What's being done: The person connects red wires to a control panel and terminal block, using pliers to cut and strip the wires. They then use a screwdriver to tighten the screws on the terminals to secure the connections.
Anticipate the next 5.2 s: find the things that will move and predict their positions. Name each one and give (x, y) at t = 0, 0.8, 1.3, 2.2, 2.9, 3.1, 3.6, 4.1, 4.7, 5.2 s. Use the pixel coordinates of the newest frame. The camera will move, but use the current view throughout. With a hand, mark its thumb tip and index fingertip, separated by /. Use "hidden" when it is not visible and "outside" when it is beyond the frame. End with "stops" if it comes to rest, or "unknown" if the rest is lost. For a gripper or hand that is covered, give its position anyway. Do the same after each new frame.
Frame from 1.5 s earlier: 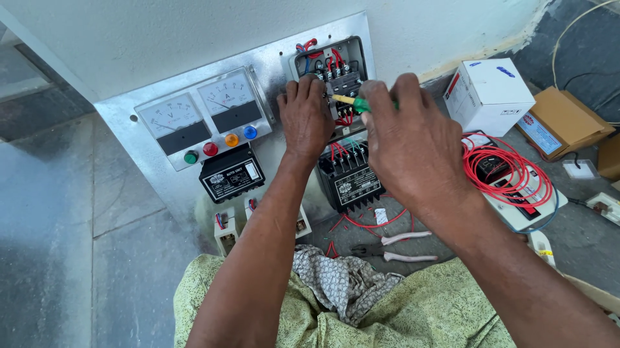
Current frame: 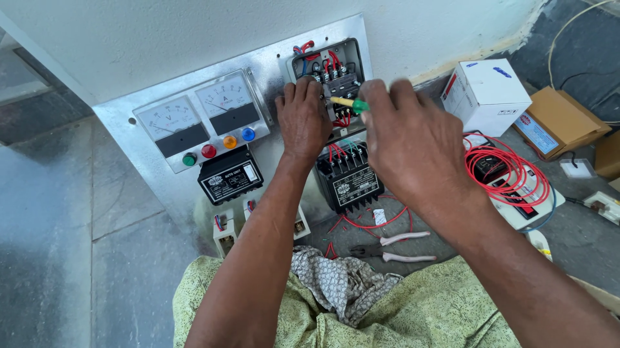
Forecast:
green-handled screwdriver with yellow shaft: (354, 103) (351, 104) (352, 103) (349, 105) (347, 101) (351, 103) (356, 106) (393, 133) (370, 230) (368, 239)
right hand: (365, 116)/(369, 89) (355, 124)/(372, 85) (362, 118)/(367, 90) (358, 118)/(366, 89) (360, 118)/(356, 84) (363, 113)/(371, 89) (368, 121)/(382, 96) (414, 147)/(415, 137) (385, 232)/(386, 222) (357, 74)/(373, 89)

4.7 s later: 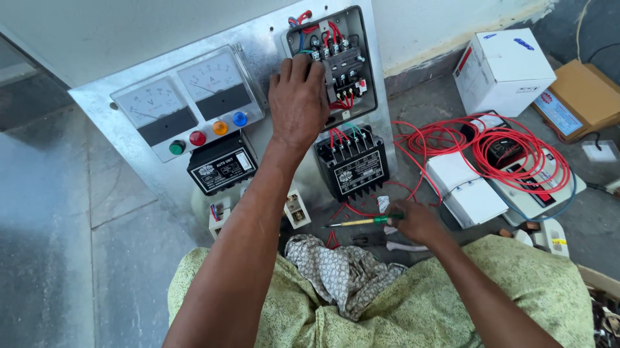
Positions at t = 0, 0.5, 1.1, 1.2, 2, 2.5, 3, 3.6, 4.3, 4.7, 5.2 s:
black and grey contactor cover: (344, 67) (341, 65) (337, 67) (337, 67) (338, 68) (339, 70) (365, 121) (391, 220) (374, 225) (376, 222) hidden
small white paper scrap: (384, 203) (384, 203) (384, 203) (384, 203) (384, 203) (384, 203) (384, 203) (384, 203) (384, 203) (387, 211) (394, 177)
left hand: (318, 84)/(319, 69) (322, 82)/(320, 66) (321, 88)/(323, 68) (320, 87)/(322, 67) (322, 93)/(314, 55) (318, 87)/(313, 57) (345, 137)/(340, 112) (374, 221)/(371, 213) (349, 229)/(347, 220) (366, 233)/(361, 215) (375, 207)/(379, 178)
right hand: (390, 222)/(390, 212) (361, 54)/(379, 70) (356, 56)/(373, 65) (356, 56)/(372, 63) (352, 56)/(369, 58) (351, 58)/(365, 52) (379, 115)/(388, 118) (402, 213)/(408, 220) (389, 211)/(390, 207) (392, 216)/(387, 202) (387, 180)/(390, 178)

